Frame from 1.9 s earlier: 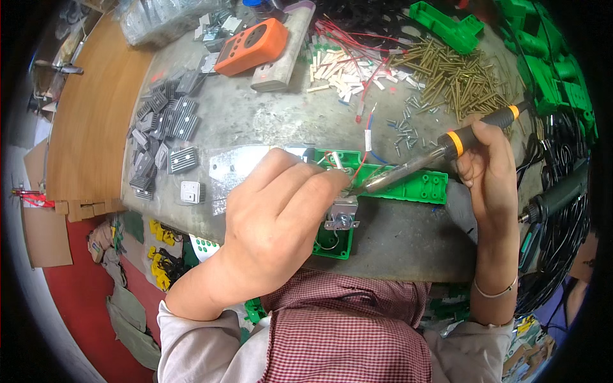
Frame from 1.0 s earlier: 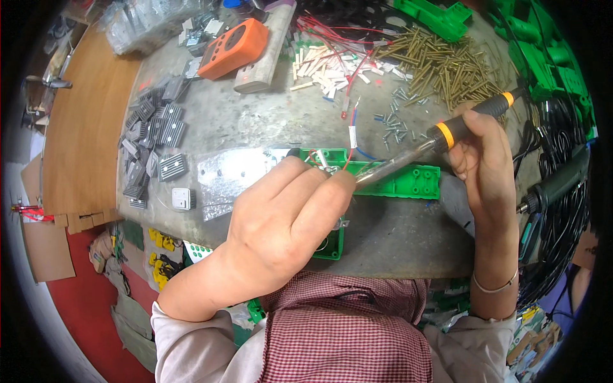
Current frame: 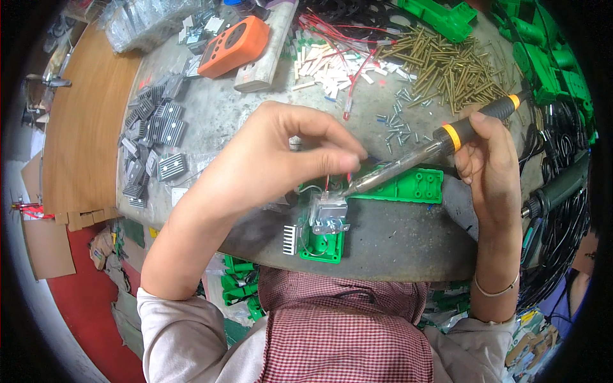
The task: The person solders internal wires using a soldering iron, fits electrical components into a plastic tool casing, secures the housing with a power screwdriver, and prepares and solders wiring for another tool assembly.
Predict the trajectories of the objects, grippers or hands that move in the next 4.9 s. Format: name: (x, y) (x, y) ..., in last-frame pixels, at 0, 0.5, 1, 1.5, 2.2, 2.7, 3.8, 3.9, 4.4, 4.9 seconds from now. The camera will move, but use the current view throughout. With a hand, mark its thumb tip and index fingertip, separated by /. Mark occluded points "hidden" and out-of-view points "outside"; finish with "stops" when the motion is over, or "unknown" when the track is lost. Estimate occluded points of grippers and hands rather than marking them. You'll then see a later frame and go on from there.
black and orange soldering iron: (444, 140) (444, 144) (449, 142) (461, 144) (517, 19) outside stops
left hand: (354, 170)/(357, 157) (338, 185)/(356, 159) (335, 183)/(359, 161) (336, 186)/(358, 164) (344, 190)/(361, 168) (349, 194)/(365, 168) (329, 188)/(354, 164) (330, 188)/(355, 164) (328, 189)/(355, 166) (329, 192)/(352, 161)
right hand: (473, 112)/(462, 129) (479, 114)/(458, 123) (481, 111)/(463, 127) (495, 112)/(480, 121) unknown

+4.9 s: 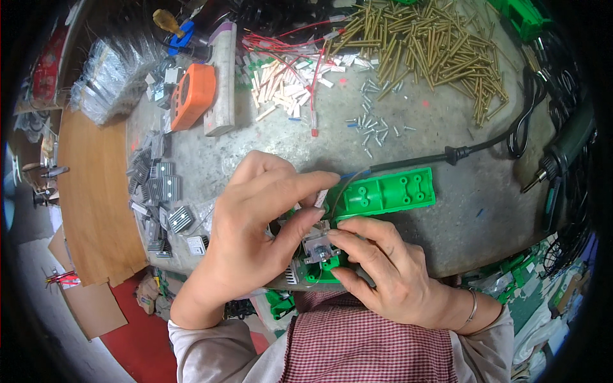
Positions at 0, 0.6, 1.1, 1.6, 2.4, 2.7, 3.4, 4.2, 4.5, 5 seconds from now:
green tool casing with metal heating plate: (343, 199) (337, 196) (338, 197) (341, 198) (313, 198) (318, 196) (313, 198) (305, 209) (303, 210) (294, 207)
metal thermostat switch: (318, 245) (314, 245) (315, 248) (312, 258) (312, 253) (310, 258) (316, 255) (318, 254) stops
black power cord: (510, 132) (510, 132) (510, 132) (510, 132) (510, 132) (510, 132) (510, 132) (510, 132) (519, 116) (512, 138)
left hand: (315, 218)/(327, 184) (298, 213)/(312, 194) (301, 229)/(315, 217) (303, 235)/(317, 226) (298, 231)/(291, 221) (299, 241)/(302, 230) (307, 267)/(301, 235) (337, 288)/(319, 249) (338, 285)/(318, 246) (324, 273)/(311, 245)
right hand: (342, 270)/(335, 234) (335, 261)/(331, 231) (326, 262)/(337, 236) (325, 268)/(332, 247) (330, 264)/(322, 243) (330, 263)/(318, 244) (346, 267)/(334, 239) (353, 269)/(336, 240) (474, 170)/(461, 144) (453, 205)/(450, 184)

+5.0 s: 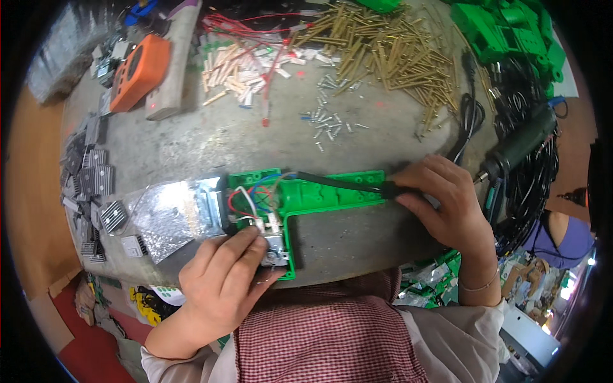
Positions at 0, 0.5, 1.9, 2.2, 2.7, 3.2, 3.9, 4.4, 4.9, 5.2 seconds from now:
green tool casing with metal heating plate: (239, 201) (242, 202) (244, 198) (245, 197) (244, 198) (242, 189) (240, 193) (232, 195) (239, 192) (249, 194)
green plastic casing cover: (378, 5) (378, 5) (378, 5) (378, 5) (378, 5) (378, 5) outside (523, 60) (473, 257) (452, 253)
black power cord: (460, 144) (463, 139) (452, 164) (450, 162) (455, 145) stops
left hand: (272, 271)/(260, 241) (276, 269)/(264, 243) (275, 253)/(271, 231) (277, 252)/(272, 229) (276, 261)/(273, 237) (275, 269)/(279, 226) (274, 264)/(296, 195) (269, 255)/(286, 194) (275, 249)/(287, 194) (278, 248)/(290, 195)
right hand: (401, 200)/(399, 181) (399, 191)/(394, 172) (308, 217)/(296, 202) (313, 220)/(290, 196) (293, 209)/(262, 187) (280, 216)/(275, 200) (415, 0)/outside (489, 75)/(437, 54) (421, 197)/(426, 172) (379, 190)/(397, 174)

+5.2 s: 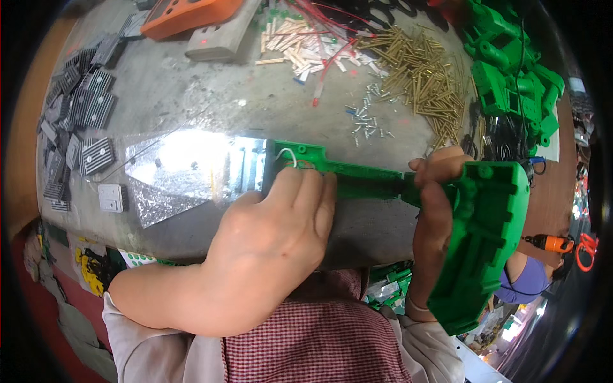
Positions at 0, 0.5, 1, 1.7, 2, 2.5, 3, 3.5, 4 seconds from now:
green tool casing with metal heating plate: (276, 165) (266, 169) (254, 172) (246, 184) (253, 178) (263, 173) (263, 172) (257, 170) (263, 168)
green plastic casing cover: (477, 230) (327, 192) (302, 204) (289, 187) (302, 176) (328, 150) (310, 166) (297, 167) (312, 165)
left hand: (294, 226)/(319, 175) (268, 266)/(268, 220) (270, 262)/(270, 217) (284, 244)/(272, 224) (278, 244)/(280, 209) (263, 243)/(267, 209) (301, 261)/(315, 197) (294, 263)/(303, 197) (287, 240)/(313, 194)
right hand: (413, 185)/(427, 176) (358, 199)/(355, 157) (316, 243)/(309, 211) (292, 258)/(315, 241) (289, 247)/(307, 234) (275, 255)/(283, 237) (348, 247)/(335, 238) (328, 251)/(315, 239) (365, 228)/(350, 205)

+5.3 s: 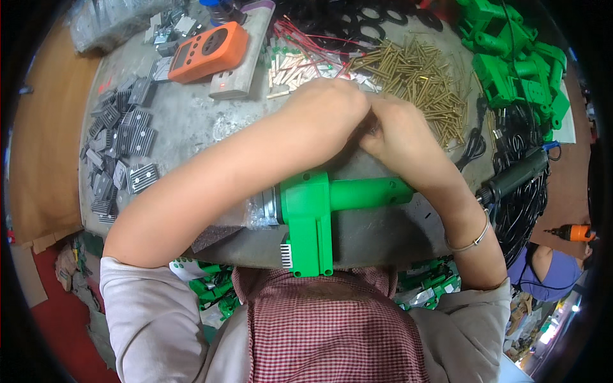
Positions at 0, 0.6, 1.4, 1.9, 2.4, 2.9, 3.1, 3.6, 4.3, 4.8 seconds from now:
green tool casing with metal heating plate: (272, 206) (272, 206) (272, 206) (272, 206) (272, 206) (269, 198) (265, 202) (284, 182) (284, 182) (267, 192)
green plastic casing cover: (324, 199) (324, 199) (324, 199) (324, 199) (324, 199) (321, 200) (317, 199) (330, 198) (330, 198) (325, 252)
long brass screw: hidden hidden hidden hidden hidden hidden hidden (418, 64) (359, 209) hidden
left hand: (350, 132)/(353, 116) (334, 151)/(340, 143) (339, 117)/(349, 104) (331, 153)/(337, 143) (295, 288)/(296, 278) (290, 285)/(292, 275) (292, 284)/(292, 273) (301, 222)/(304, 214) (327, 175)/(357, 155) (363, 210)/(377, 190)
right hand: (365, 134)/(364, 108) (389, 154)/(391, 146) (405, 207)/(402, 194) (405, 143)/(407, 137) (344, 289)/(346, 283) (340, 264)/(354, 254) (409, 126)/(416, 126) (416, 71)/(420, 74) (360, 212)/(366, 201) (372, 211)/(374, 198)

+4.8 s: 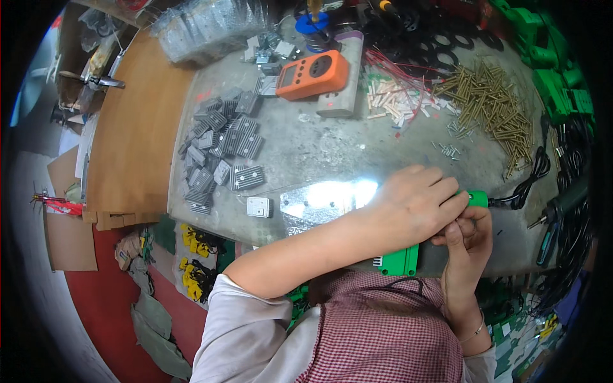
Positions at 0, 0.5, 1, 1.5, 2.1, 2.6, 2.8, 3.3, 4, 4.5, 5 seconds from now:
green tool casing with metal heating plate: (364, 194) (331, 198) (360, 205) (367, 202) (372, 206) (373, 209) (374, 201) (385, 203) (329, 198) stops
green plastic casing cover: (407, 254) (415, 206) (449, 207) (386, 201) (392, 204) (396, 206) (423, 201) (425, 206) (417, 207) (409, 207) (408, 206)
dark electric screwdriver: (569, 199) (569, 199) (586, 201) (555, 192) (545, 222) (533, 221) (539, 213) (451, 163) (483, 158) (483, 160) (447, 151)
left hand: (443, 218)/(455, 199) (406, 180)/(423, 173) (431, 227)/(446, 198) (443, 221)/(452, 193) (446, 223)/(453, 199) (446, 226)/(455, 199) (412, 267)/(438, 233) (416, 265)/(438, 242) (414, 228)/(416, 167) (409, 225)/(408, 167) (411, 228)/(408, 156)
right hand: (450, 220)/(452, 210) (517, 220)/(534, 204) (585, 198)/(587, 177) (582, 255)/(562, 140) (570, 296)/(573, 181) (545, 299)/(551, 166) (558, 324)/(563, 142) (477, 220)/(435, 81) (534, 239)/(472, 62) (559, 221)/(468, 45) (476, 220)/(434, 89)

